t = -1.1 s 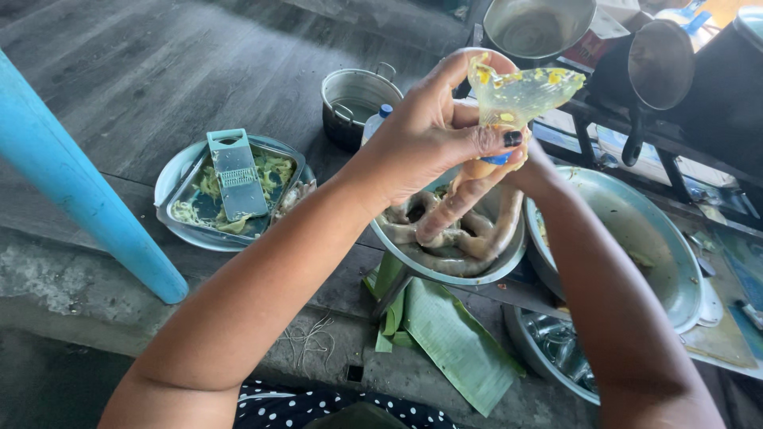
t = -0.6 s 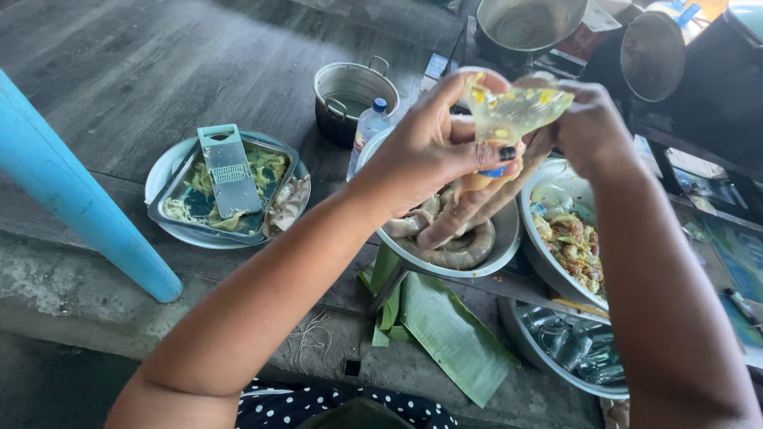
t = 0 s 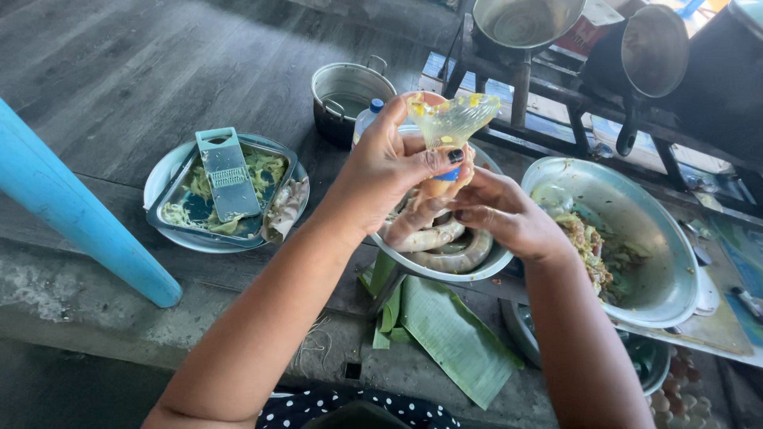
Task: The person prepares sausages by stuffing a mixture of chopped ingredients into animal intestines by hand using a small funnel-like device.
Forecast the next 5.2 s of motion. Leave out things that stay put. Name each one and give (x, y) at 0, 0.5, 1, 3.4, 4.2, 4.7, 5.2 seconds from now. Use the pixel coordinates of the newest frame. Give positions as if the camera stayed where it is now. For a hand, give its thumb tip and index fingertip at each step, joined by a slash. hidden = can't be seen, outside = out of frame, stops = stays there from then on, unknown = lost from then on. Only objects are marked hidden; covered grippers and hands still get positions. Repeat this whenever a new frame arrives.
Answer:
cut plastic bottle funnel with blue neck: (451, 129) (443, 149) (456, 195) hidden (407, 168) stops
stuffed sausage casing: (436, 232) (428, 231) (439, 244) (429, 229) (447, 232) (447, 227) (471, 215)
left hand: (448, 156)/(442, 109) (438, 176)/(438, 130) (445, 223)/(458, 157) unknown
right hand: (460, 215)/(438, 181) (455, 190)/(458, 170) (474, 245)/(500, 199) (458, 204)/(448, 205) (448, 150)/(438, 145) (470, 198)/(475, 203) (608, 43)/(579, 60)

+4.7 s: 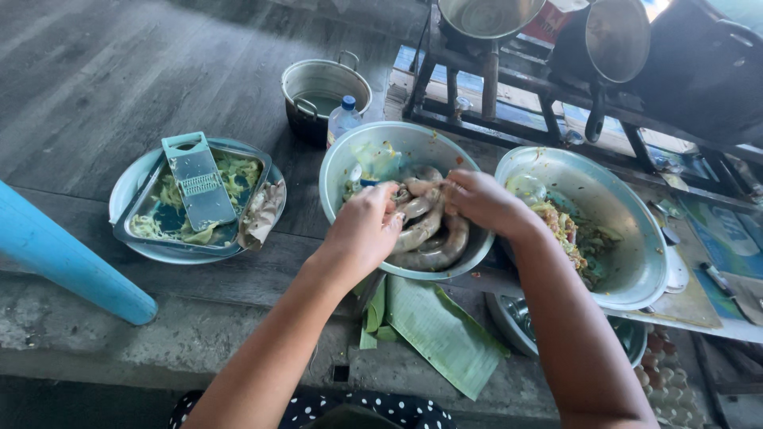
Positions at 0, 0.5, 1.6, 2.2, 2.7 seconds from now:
stuffed sausage casing: (424, 223) (444, 211) (409, 218) (414, 212) (422, 217)
left hand: (397, 219)/(391, 189) (468, 195)/(466, 167) (416, 100)/(412, 120) (347, 55)/(344, 87) (398, 128)/(396, 145)
right hand: (445, 193)/(451, 197) (564, 35)/(537, 53) (423, 177)/(404, 176) (502, 84)/(500, 75) (513, 90)/(502, 116)

